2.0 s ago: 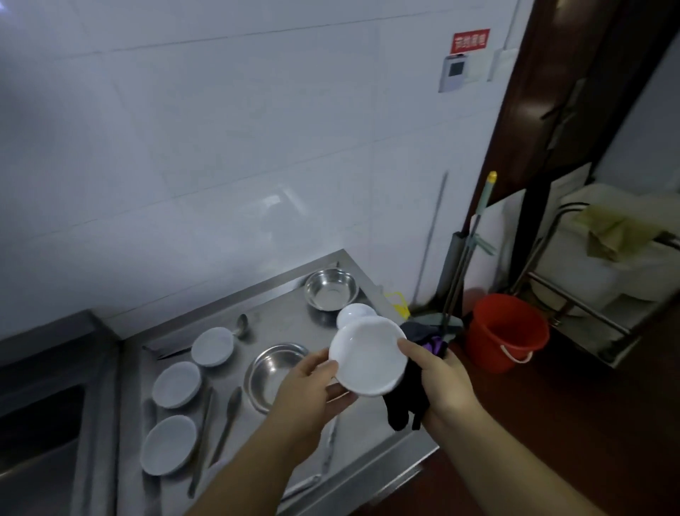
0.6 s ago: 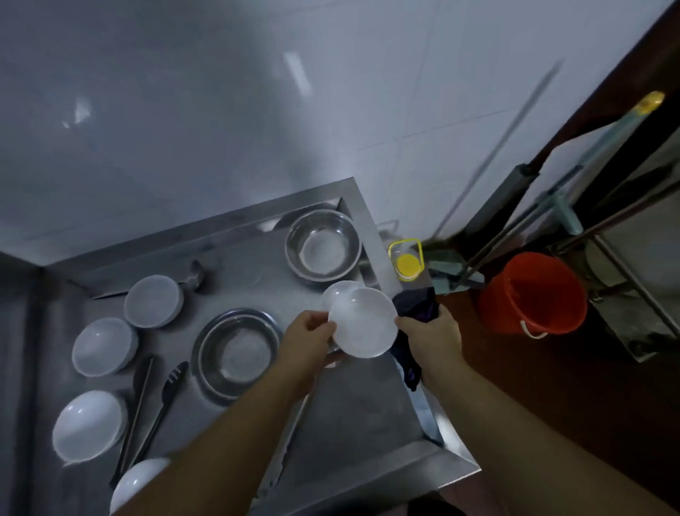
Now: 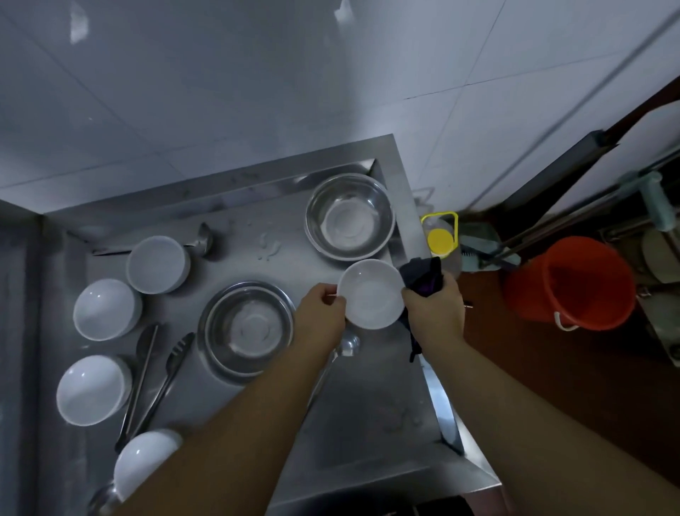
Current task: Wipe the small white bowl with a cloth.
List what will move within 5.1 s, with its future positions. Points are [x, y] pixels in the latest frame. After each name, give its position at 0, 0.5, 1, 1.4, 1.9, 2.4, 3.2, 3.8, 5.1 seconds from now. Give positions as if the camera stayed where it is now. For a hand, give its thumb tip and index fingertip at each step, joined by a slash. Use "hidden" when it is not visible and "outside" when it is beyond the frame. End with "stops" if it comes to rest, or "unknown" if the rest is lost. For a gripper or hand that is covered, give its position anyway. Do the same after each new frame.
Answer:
small white bowl: [146, 462] [146, 462] [146, 462] [146, 462] [146, 462] [153, 468] [103, 486] outside outside
black and purple cloth: [421, 289] [454, 307] [432, 412] outside [181, 502] [153, 486] [92, 497] outside outside
left hand: [338, 300]/[344, 291] [336, 306]/[333, 293] [330, 429]/[324, 405] outside outside/[116, 509] [108, 475]/[111, 468] [62, 488]/[58, 503] outside unknown
right hand: [406, 292]/[421, 278] [434, 309]/[451, 297] [416, 437]/[430, 418] outside outside/[187, 514] [141, 512]/[154, 484] outside/[93, 495] outside unknown

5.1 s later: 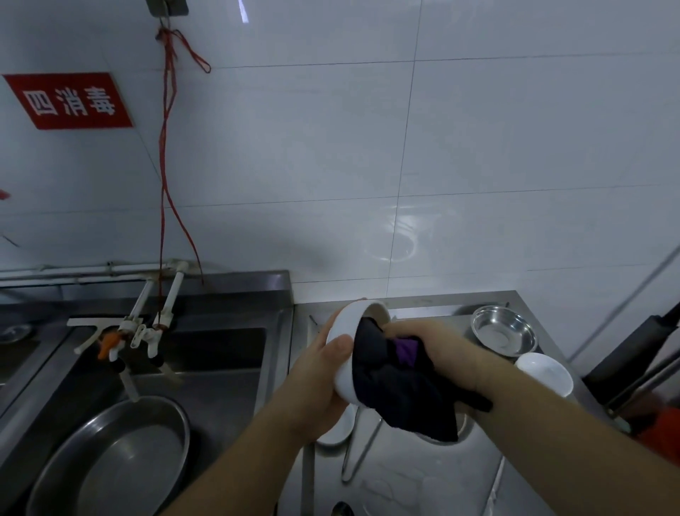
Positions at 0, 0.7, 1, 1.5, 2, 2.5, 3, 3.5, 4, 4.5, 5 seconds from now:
small white bowl: [354, 349] [361, 347] [370, 357] [369, 352] [376, 372] [385, 340] [359, 339] [378, 379] [392, 328] [394, 339] [390, 338]
black and purple cloth: [402, 382] [387, 362] [416, 403] [397, 376] [414, 417] [416, 399] [411, 345] [379, 315] [425, 344] [432, 331] [435, 346]
left hand: [366, 337]/[373, 321] [363, 324]/[368, 317] [389, 341]/[382, 319] [388, 344]/[373, 311] [398, 408]/[379, 325] [357, 352]/[373, 351] [354, 335]/[355, 321] [371, 378]/[381, 352] [386, 348]/[392, 319] [374, 333]/[388, 310] [372, 333]/[387, 313]
right hand: [374, 343]/[379, 359] [377, 341]/[358, 347] [389, 349]/[377, 362] [383, 338]/[366, 340] [381, 343]/[368, 351] [420, 324]/[388, 329] [408, 309]/[404, 314] [367, 329]/[369, 305] [426, 291]/[389, 303] [427, 285]/[397, 298] [422, 300]/[401, 317]

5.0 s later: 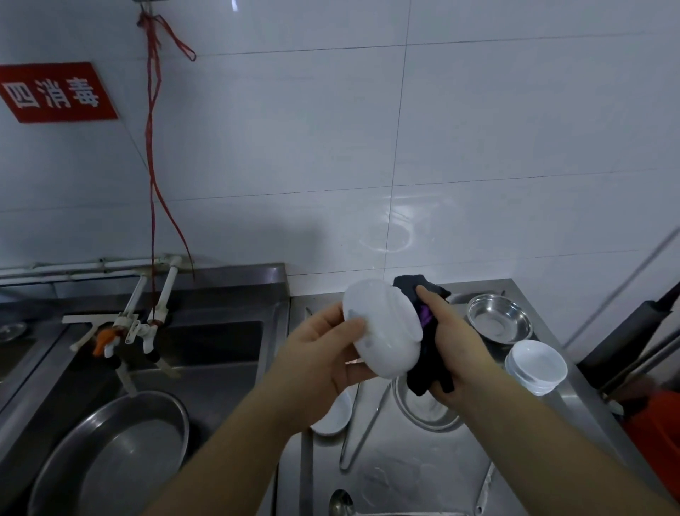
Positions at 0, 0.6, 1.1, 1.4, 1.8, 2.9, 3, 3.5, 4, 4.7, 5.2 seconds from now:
small white bowl: [382, 328] [379, 320] [362, 316] [377, 340] [378, 340] [507, 407] [528, 421] [592, 444] [572, 438] [569, 433] [569, 433]
black and purple cloth: [427, 335] [420, 344] [403, 318] [406, 337] [414, 369] [560, 443] [586, 451] [654, 459] [618, 431] [620, 424] [520, 412]
left hand: [363, 323]/[378, 303] [362, 317]/[372, 296] [364, 325]/[374, 309] [386, 364]/[389, 366] [392, 373]/[385, 376] [472, 389]/[487, 384] [498, 399]/[508, 394] [563, 428]/[567, 427] [542, 428]/[543, 426] [535, 427]/[527, 424] [458, 451]/[449, 447]
right hand: [414, 290]/[393, 307] [414, 294]/[392, 316] [395, 304]/[387, 295] [403, 307]/[391, 309] [409, 320]/[398, 332] [537, 403]/[536, 398] [556, 420]/[560, 415] [627, 447]/[642, 438] [608, 443]/[617, 431] [617, 440]/[621, 423] [532, 433]/[523, 414]

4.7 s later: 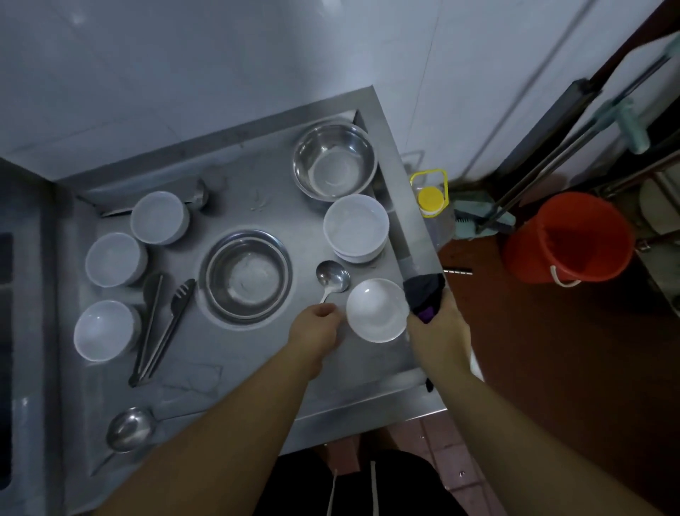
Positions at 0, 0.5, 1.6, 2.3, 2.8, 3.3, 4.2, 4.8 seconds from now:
small white bowl: [105, 331] [105, 331] [97, 328] [35, 348] outside outside outside outside
black and purple cloth: [424, 298] [290, 317] [148, 364] outside outside outside outside outside
left hand: [337, 311]/[335, 306] [215, 373]/[218, 363] [99, 352]/[100, 355] [24, 375]/[46, 364] outside outside unknown
right hand: [414, 317]/[424, 298] [298, 341]/[294, 318] [143, 389]/[153, 356] outside outside outside unknown

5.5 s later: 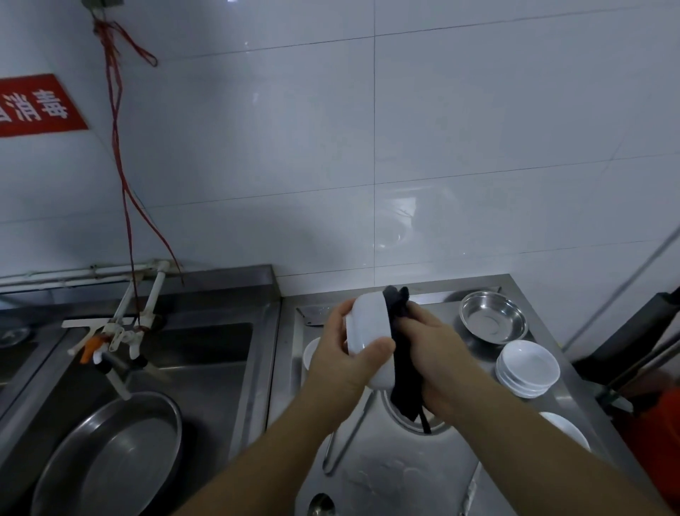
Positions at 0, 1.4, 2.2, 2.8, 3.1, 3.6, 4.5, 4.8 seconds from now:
small white bowl: [370, 339] [376, 327] [387, 367] [400, 333] [390, 332] [393, 321] [386, 303] [379, 310]
black and purple cloth: [405, 356] [405, 397] [391, 296] [424, 350] [424, 332] [425, 341] [404, 351] [411, 310]
left hand: [394, 345]/[368, 302] [340, 321]/[359, 315] [375, 361]/[390, 350] [383, 345]/[401, 309] [368, 312]/[389, 292] [388, 318]/[394, 286] [388, 315]/[393, 294] [383, 317]/[391, 302]
right hand: [389, 323]/[373, 307] [419, 324]/[384, 345] [391, 302]/[383, 295] [424, 288]/[392, 306] [417, 281]/[395, 294] [417, 285]/[392, 299] [413, 313]/[397, 314] [410, 299]/[400, 290]

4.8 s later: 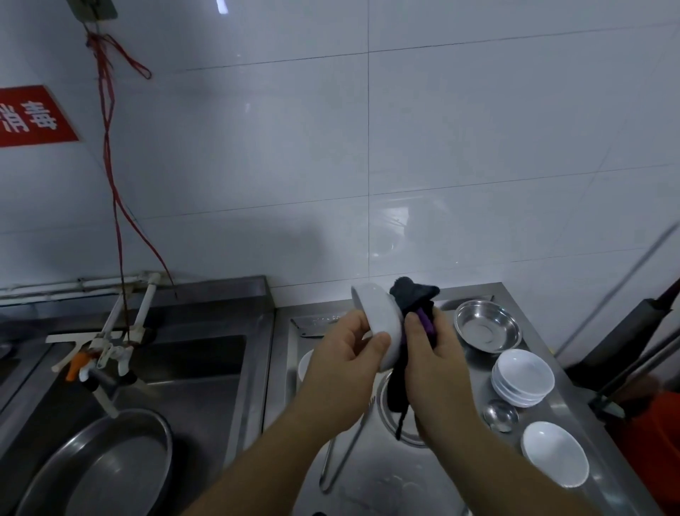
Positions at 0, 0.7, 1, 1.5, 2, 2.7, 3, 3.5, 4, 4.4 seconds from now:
small white bowl: [378, 325] [373, 356] [393, 378] [432, 425] [509, 454] [550, 479] [540, 465] [537, 466] [528, 462] [528, 462]
black and purple cloth: [410, 325] [401, 382] [409, 418] [465, 479] [589, 490] [636, 473] [615, 449] [599, 439] [631, 448] [577, 424]
left hand: [382, 332]/[390, 317] [387, 386]/[391, 385] [380, 400]/[386, 382] [385, 401]/[395, 400] [497, 426]/[499, 421] [547, 450]/[546, 448] [531, 439]/[535, 435] [529, 439]/[537, 437] [527, 443]/[528, 443] [494, 443]/[483, 438]
right hand: [410, 313]/[399, 304] [380, 347]/[388, 346] [402, 368]/[399, 369] [455, 429]/[456, 424] [565, 459]/[575, 454] [620, 473]/[628, 463] [607, 455]/[614, 447] [603, 452]/[600, 443] [620, 449]/[626, 446] [578, 438]/[583, 434]

